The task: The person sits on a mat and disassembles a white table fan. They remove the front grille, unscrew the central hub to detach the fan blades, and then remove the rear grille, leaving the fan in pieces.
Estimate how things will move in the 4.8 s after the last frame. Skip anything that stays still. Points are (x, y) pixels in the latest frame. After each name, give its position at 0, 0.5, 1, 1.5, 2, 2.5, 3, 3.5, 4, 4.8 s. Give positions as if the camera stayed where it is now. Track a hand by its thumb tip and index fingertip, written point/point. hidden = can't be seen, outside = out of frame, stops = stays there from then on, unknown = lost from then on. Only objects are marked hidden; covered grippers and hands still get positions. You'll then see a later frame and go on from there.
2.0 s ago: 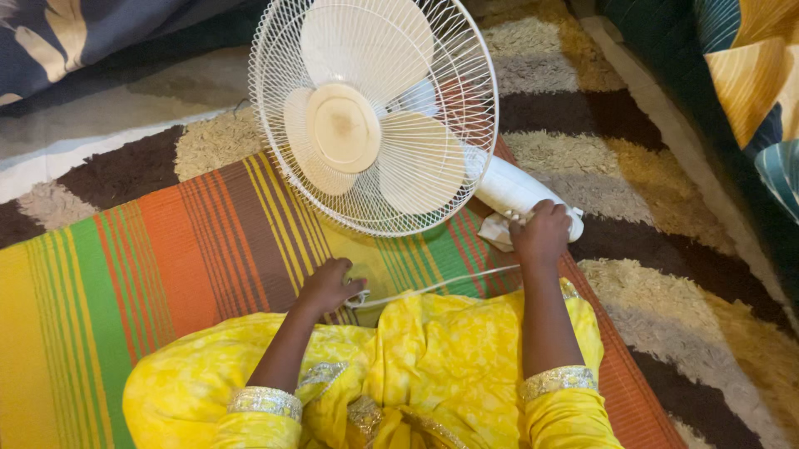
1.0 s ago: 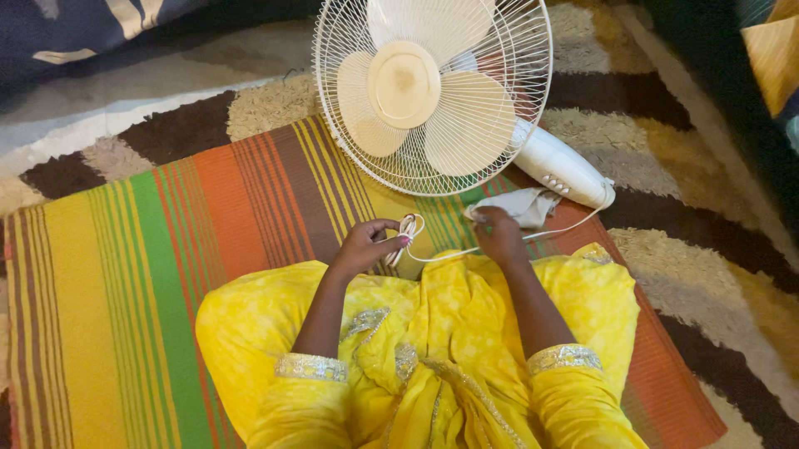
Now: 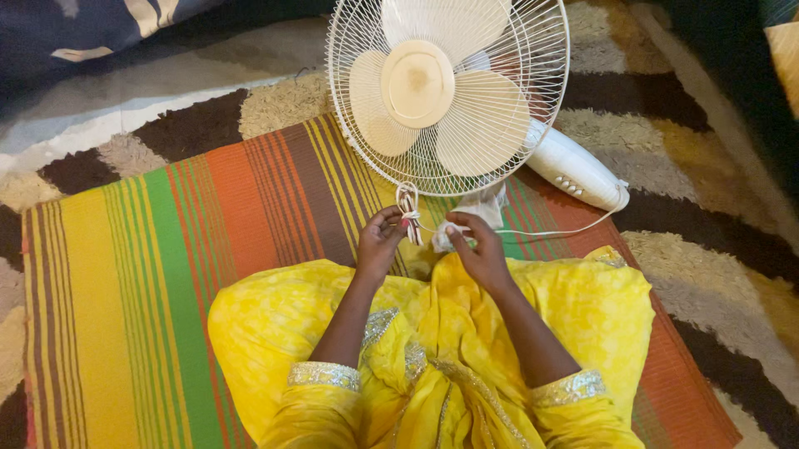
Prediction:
white power cord: (409, 216) (434, 224) (437, 221) (427, 222) (428, 226) (428, 230) (416, 222) (426, 229) (424, 228) (430, 240)
left hand: (406, 224)/(401, 210) (424, 235)/(417, 222) (418, 235)/(419, 231) (416, 235)/(414, 231) (428, 235)/(419, 229) (420, 232)/(417, 227) (403, 223)/(404, 218) (415, 228)/(413, 225) (411, 229)/(411, 226) (429, 235)/(418, 218)
right hand: (450, 231)/(452, 215) (436, 240)/(444, 216) (445, 235)/(443, 217) (443, 239)/(437, 217) (439, 239)/(443, 230) (443, 235)/(444, 240) (443, 235)/(443, 227) (436, 237)/(440, 232) (435, 240)/(439, 233) (448, 240)/(445, 235)

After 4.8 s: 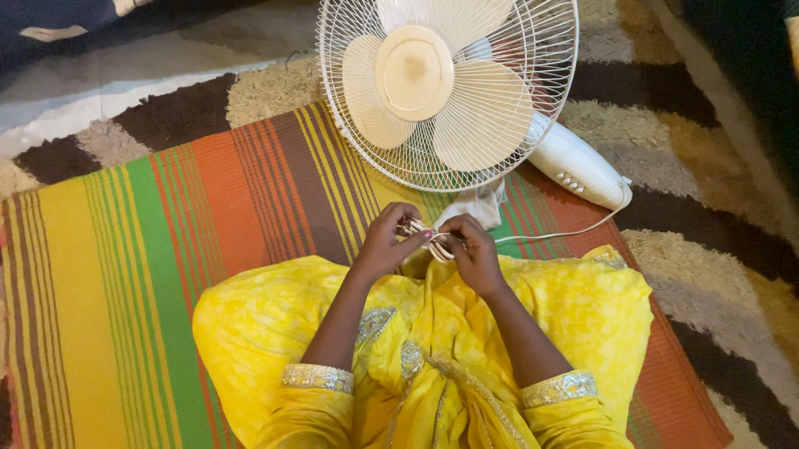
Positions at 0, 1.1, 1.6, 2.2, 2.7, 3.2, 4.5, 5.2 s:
white power cord: (429, 238) (437, 235) (439, 238) (431, 231) (444, 233) (446, 234) (419, 219) (432, 225)
left hand: (428, 234)/(417, 216) (433, 233)/(425, 222) (436, 236)/(425, 218) (429, 222)/(422, 215) (444, 239)/(442, 230) (441, 244)/(446, 229) (402, 216)/(407, 209) (416, 223)/(429, 219)
right hand: (448, 239)/(445, 233) (455, 253)/(471, 246) (444, 252)/(451, 243) (444, 248)/(452, 236) (463, 235)/(468, 226) (465, 236)/(474, 231) (448, 238)/(450, 225) (448, 237)/(452, 220)

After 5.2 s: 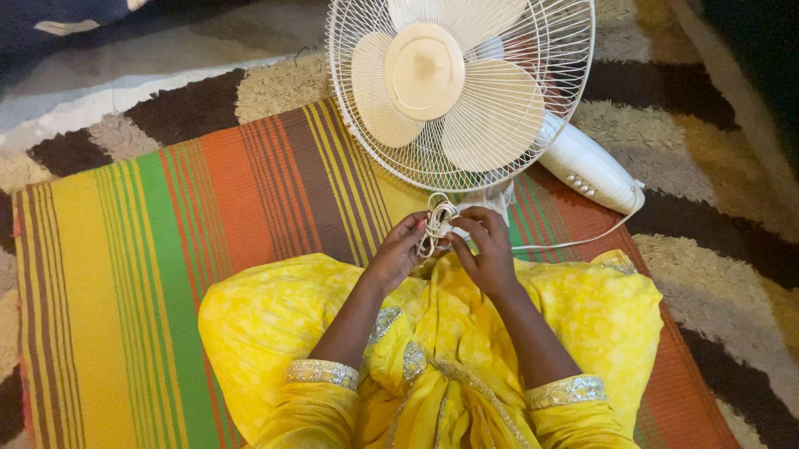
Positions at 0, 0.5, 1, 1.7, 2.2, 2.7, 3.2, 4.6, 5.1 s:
white power cord: (436, 224) (440, 230) (435, 230) (436, 237) (437, 233) (427, 231) (423, 226) (440, 246) (443, 252)
left hand: (420, 222)/(433, 218) (423, 236)/(433, 222) (419, 232)/(428, 225) (416, 230)/(426, 225) (437, 243)/(430, 222) (418, 235)/(416, 219) (412, 232)/(414, 211) (428, 236)/(435, 223) (437, 249)/(442, 236)
right hand: (452, 236)/(456, 220) (469, 225)/(475, 221) (488, 211)/(495, 202) (471, 232)/(475, 233) (469, 241)/(469, 239) (442, 251)/(448, 246) (476, 228)/(468, 230) (456, 243)/(446, 231) (455, 249)/(448, 238)

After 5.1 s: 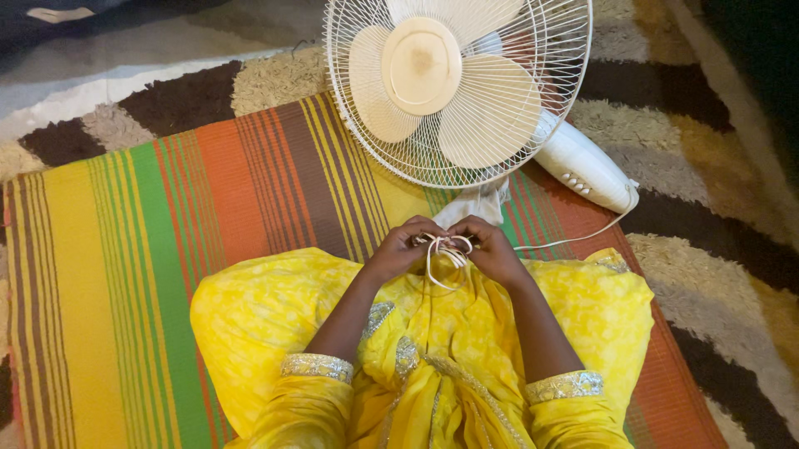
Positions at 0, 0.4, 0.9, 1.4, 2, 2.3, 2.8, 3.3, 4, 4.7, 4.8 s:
white power cord: (444, 251) (444, 254) (452, 242) (448, 242) (445, 251) (448, 240) (443, 248) (443, 250) (428, 233) (435, 231) (437, 228)
left hand: (438, 248)/(444, 235) (438, 248)/(443, 241) (436, 247)/(440, 233) (428, 237)/(440, 226) (435, 240)/(441, 232) (439, 245)/(445, 226) (433, 243)/(439, 234) (443, 252)/(431, 248) (423, 227)/(414, 223) (429, 233)/(422, 227) (431, 233)/(425, 227)
right hand: (456, 248)/(450, 237) (451, 244)/(452, 243) (465, 231)/(463, 226) (460, 234)/(456, 230) (454, 243)/(446, 234) (469, 226)/(465, 222) (457, 239)/(446, 233) (488, 215)/(478, 216) (451, 240)/(448, 257) (488, 227)/(476, 242) (509, 221)/(491, 234)

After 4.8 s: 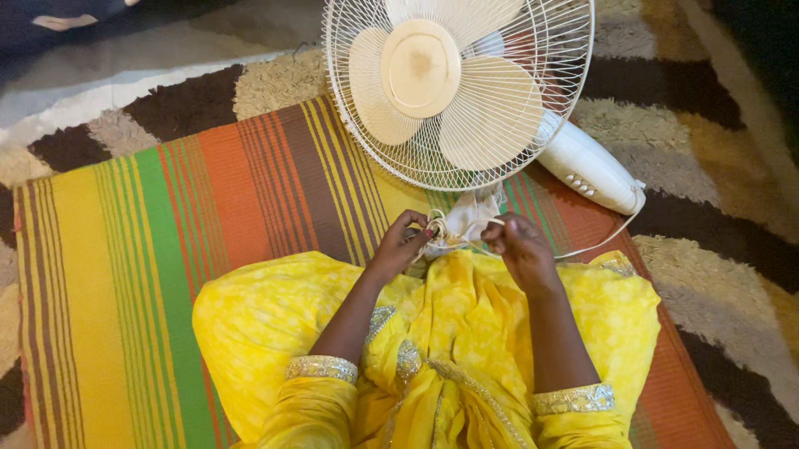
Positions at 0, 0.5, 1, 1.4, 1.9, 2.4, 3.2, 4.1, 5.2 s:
white power cord: (437, 229) (434, 238) (436, 242) (441, 257) (446, 261) (431, 239) (419, 244) (419, 224) (478, 214)
left hand: (431, 234)/(425, 228) (422, 233)/(421, 224) (423, 234)/(426, 222) (435, 250)/(432, 232) (438, 258)/(434, 249) (419, 228)/(417, 226) (403, 219)/(403, 219) (404, 217)/(402, 214) (379, 214)/(370, 199)
right hand: (508, 221)/(491, 234) (536, 205)/(519, 218) (479, 224)/(475, 221) (459, 255)/(447, 244) (505, 214)/(500, 213) (517, 216)/(511, 216) (458, 261)/(448, 264) (426, 271)/(422, 237) (728, 240)/(697, 218)

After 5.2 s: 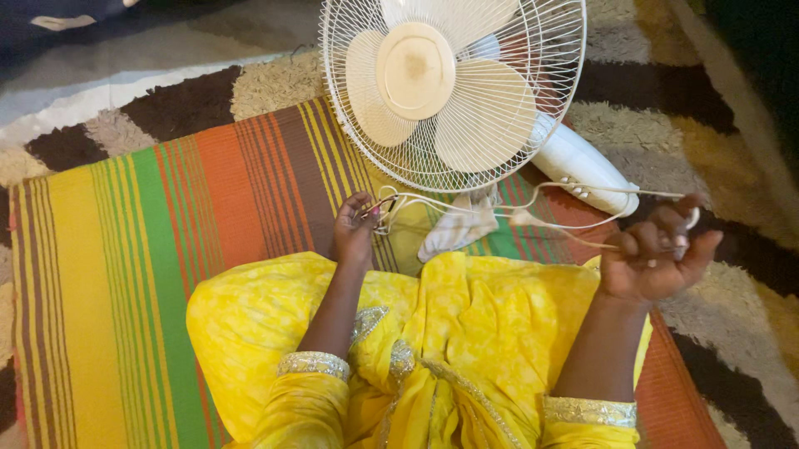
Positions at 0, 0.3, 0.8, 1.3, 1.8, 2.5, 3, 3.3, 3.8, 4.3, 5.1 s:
white table fan: (451, 80) (451, 80) (451, 80) (451, 80) (451, 80) (451, 80) (451, 80) (451, 80) (454, 79) (462, 90) (441, 133)
white power cord: (474, 212) (503, 214) (528, 263) (506, 238) (437, 270) (615, 269) (625, 242) stops
left hand: (376, 212)/(367, 196) (352, 205)/(343, 195) (369, 215)/(364, 203) (429, 280)/(414, 273) (404, 225)/(408, 234) (431, 262)/(432, 262) (368, 219)/(369, 221) (357, 173)/(358, 180) (331, 100)/(324, 103) (348, 145)/(336, 138) (340, 179)/(292, 154)
right hand: (722, 237)/(692, 216) outside/(789, 287) (788, 274)/(768, 262) (472, 234)/(480, 205) (436, 291)/(435, 265) (721, 240)/(730, 255) (676, 256)/(728, 248) (531, 187)/(562, 160) (506, 181)/(541, 149) (533, 177)/(568, 146) (570, 157)/(594, 143)

